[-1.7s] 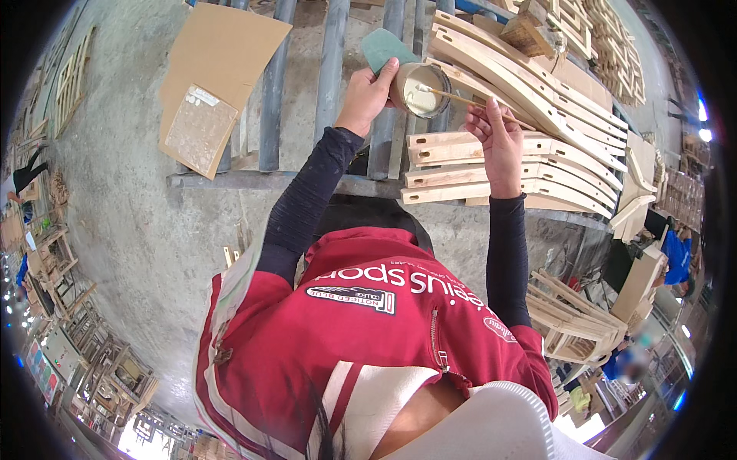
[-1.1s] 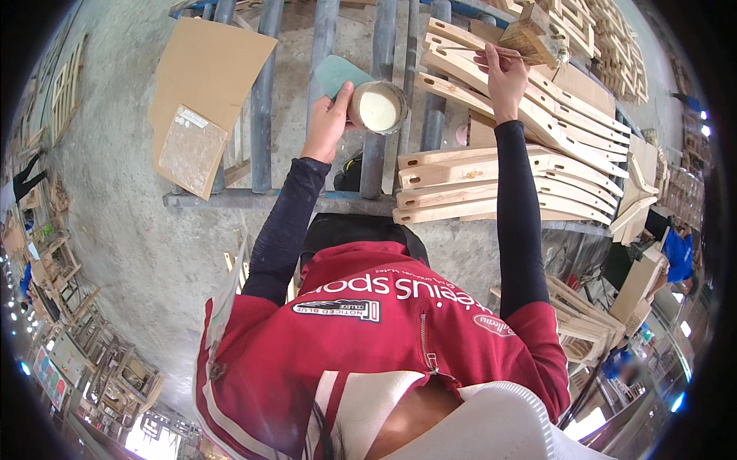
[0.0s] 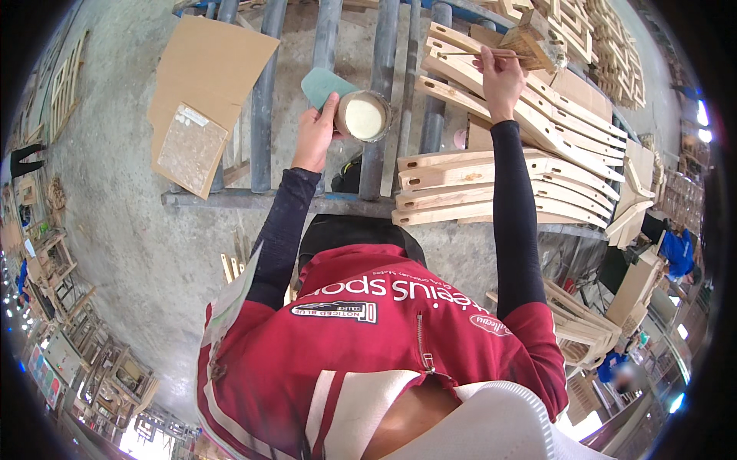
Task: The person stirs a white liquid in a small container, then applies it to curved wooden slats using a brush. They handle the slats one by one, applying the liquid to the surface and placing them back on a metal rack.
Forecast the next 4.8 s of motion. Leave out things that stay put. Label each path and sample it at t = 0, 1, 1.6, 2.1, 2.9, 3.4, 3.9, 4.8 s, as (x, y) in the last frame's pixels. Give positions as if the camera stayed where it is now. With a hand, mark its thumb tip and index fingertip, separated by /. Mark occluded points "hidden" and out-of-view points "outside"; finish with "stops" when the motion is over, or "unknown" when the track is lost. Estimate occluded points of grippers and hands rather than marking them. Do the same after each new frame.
small round container of white liquid: (364, 116) (356, 132) (418, 169) (448, 215) (524, 313) (541, 321) (569, 322) (579, 320)
flat green scraper: (324, 87) (317, 106) (376, 126) (423, 171) (545, 295) (561, 308) (582, 321) (586, 322)
thin wooden applicator stick: (481, 55) (505, 61) (513, 209) (535, 283) (564, 339) (554, 327) hidden hidden
curved wooden slat: (530, 117) (530, 117) (530, 117) (530, 117) (530, 117) (530, 117) (554, 138) (601, 207)
left hand: (335, 93)/(345, 104) (327, 113)/(339, 119) (389, 139)/(399, 145) (432, 188)/(432, 195) (540, 301)/(529, 301) (560, 304)/(550, 302) (540, 145)/(547, 137) (591, 222)/(600, 208)
right hand: (482, 48)/(485, 54) (492, 56)/(493, 57) (496, 203)/(501, 196) (518, 274)/(516, 273) (559, 348)/(558, 339) (558, 316)/(555, 309) (579, 327)/(578, 321) (583, 327)/(583, 322)

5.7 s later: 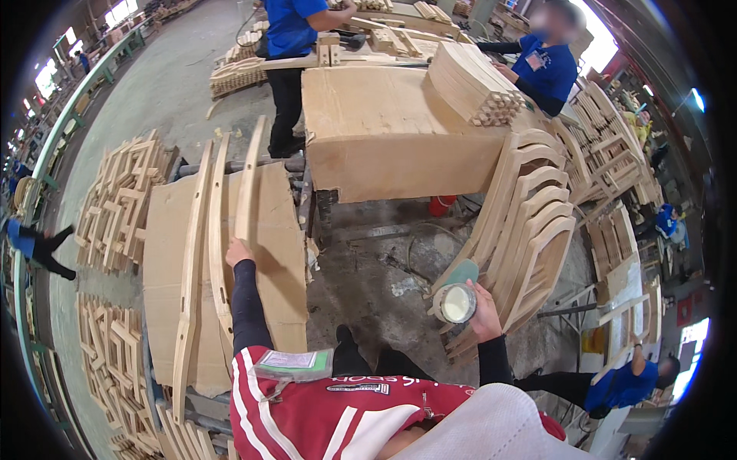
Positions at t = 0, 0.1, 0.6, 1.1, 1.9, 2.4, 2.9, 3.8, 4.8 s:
small round container of white liquid: (455, 302) (461, 304) (394, 290) (336, 270) (318, 234) (330, 240) (339, 240) (259, 253) outside
flat green scraper: (464, 274) (470, 271) (404, 254) (305, 283) (274, 251) (288, 244) (292, 219) (226, 261) outside
curved wooden slat: (243, 230) (259, 220) (260, 275) stops
curved wooden slat: outside outside outside outside outside (168, 402) (182, 298) stops
left hand: (244, 246)/(234, 241) (254, 231)/(247, 222) (236, 376)/(216, 368) outside outside (179, 405)/(161, 401) (193, 255)/(184, 249) (271, 413)/(267, 405) unknown
right hand: (469, 281)/(463, 282) (475, 281)/(468, 283) (402, 259)/(396, 268) (324, 276)/(315, 277) (308, 250)/(305, 249) (315, 239)/(307, 245) (318, 216)/(312, 223) (246, 253)/(243, 258) outside

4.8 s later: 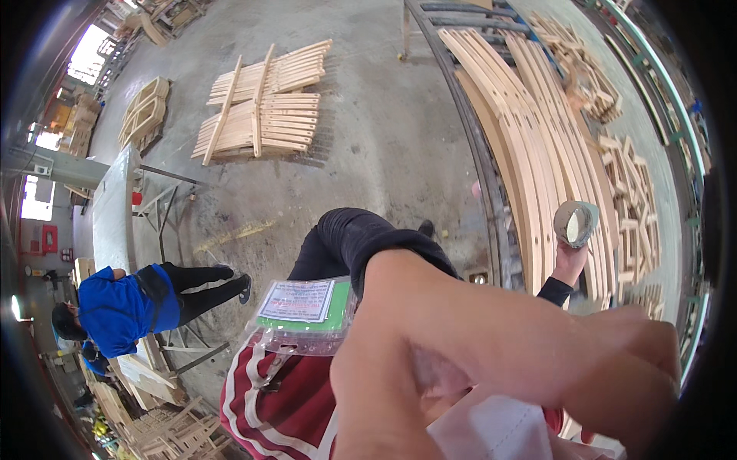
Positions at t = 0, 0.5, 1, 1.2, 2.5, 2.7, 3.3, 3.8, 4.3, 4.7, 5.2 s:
small round container of white liquid: (572, 224) (529, 145) (452, 57) (466, 59) (594, 168) stops
flat green scraper: (590, 213) (543, 128) (464, 44) (474, 49) (590, 155) (593, 149) stops
curved wooden slat: (223, 110) (223, 110) (223, 110) (223, 110) (223, 110) (223, 110) (223, 110) (223, 110) (223, 110) (223, 110) (220, 125)
right hand: (583, 235)/(579, 223) (569, 133)/(564, 125) (470, 52)/(463, 57) (513, 68)/(502, 70) (599, 218)/(590, 219) (614, 219)/(607, 218) (400, 63)/(397, 66) (324, 68)/(325, 74) (286, 80)/(288, 83) (272, 99)/(277, 100) (264, 122)/(278, 115)

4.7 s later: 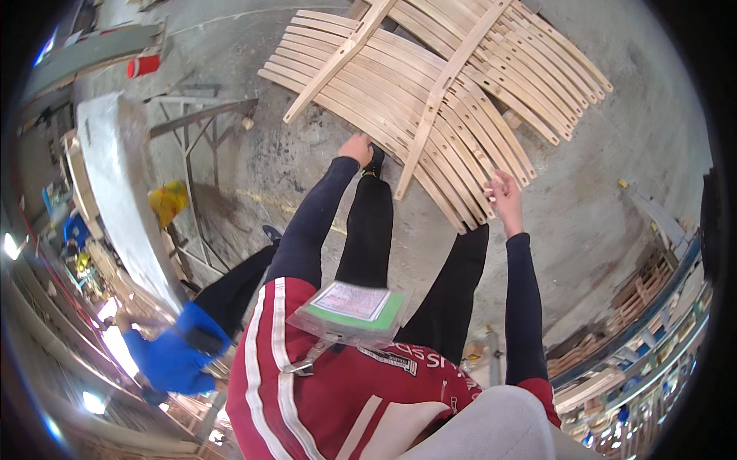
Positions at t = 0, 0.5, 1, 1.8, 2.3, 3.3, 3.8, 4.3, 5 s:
curved wooden slat: (351, 46) (346, 52) (343, 91) (442, 428) outside (555, 418) (565, 413) (566, 421) (566, 421)
curved wooden slat: (443, 83) (438, 95) (455, 151) outside outside (487, 445) (530, 417) (554, 404) (561, 401)
left hand: (368, 141)/(366, 138) (360, 57)/(347, 43) (340, 111)/(335, 89) (409, 409)/(430, 391) outside (569, 400)/(566, 404) (569, 393)/(569, 401) (578, 383)/(584, 383) (577, 370)/(588, 369)
right hand: (491, 176)/(495, 168) (433, 103)/(460, 106) (442, 166)/(462, 158) (428, 446)/(449, 432) outside (487, 437)/(482, 434) (535, 409)/(522, 408) (556, 398)/(549, 398) (543, 400)/(546, 391)

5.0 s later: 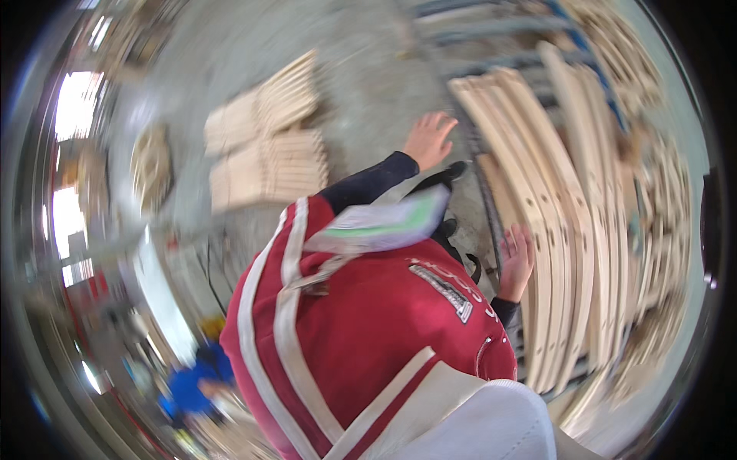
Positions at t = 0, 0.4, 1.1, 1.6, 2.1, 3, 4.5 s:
pair of curved wooden slats: hidden (267, 195) (267, 195) (267, 195) (289, 194) (238, 257) (293, 342)
left hand: (449, 144)/(454, 122) (362, 260)/(353, 252) (308, 249)/(306, 249) (307, 200)/(301, 207) (322, 192)/(307, 211) (281, 304)/(274, 304) (313, 280)/(323, 247)
right hand: (520, 236)/(521, 225) (471, 207)/(467, 200) (316, 155)/(320, 151) (323, 163)/(325, 162) (347, 197)/(350, 200) (253, 220)/(254, 236) (439, 346)/(440, 293)

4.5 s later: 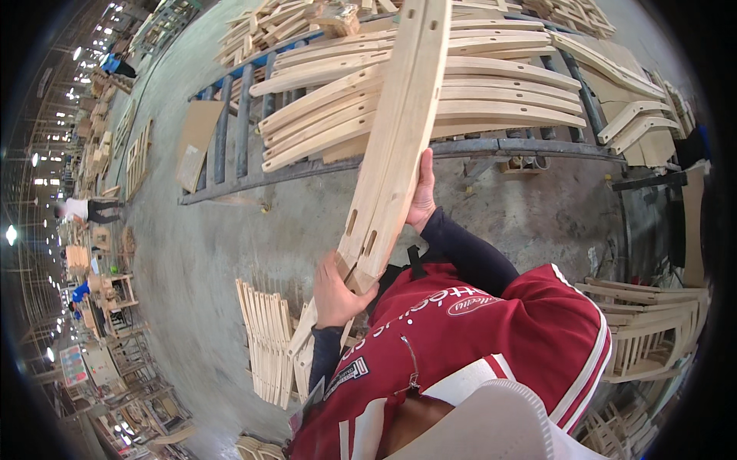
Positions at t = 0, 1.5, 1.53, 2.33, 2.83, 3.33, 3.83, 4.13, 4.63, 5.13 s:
pair of curved wooden slats: (363, 259) (368, 46) (367, 44) (362, 45) (325, 63) (325, 63) hidden hidden hidden hidden
left hand: (372, 284)/(334, 251) (350, 68)/(346, 62) (344, 68)/(340, 62) (279, 78)/(278, 81) (254, 147)/(253, 147) (405, 300)/(409, 303) (350, 315)/(352, 314) (337, 347)/(338, 345) (290, 331)/(295, 329) (250, 291)/(261, 297)
right hand: (431, 150)/(380, 150) (415, 56)/(420, 55) (415, 55)/(420, 55) (424, 53)/(429, 49) (399, 55)/(395, 45) (360, 156)/(344, 152) (287, 247)/(277, 249) (243, 286)/(237, 287) (225, 290)/(223, 290) (242, 265)/(250, 259)

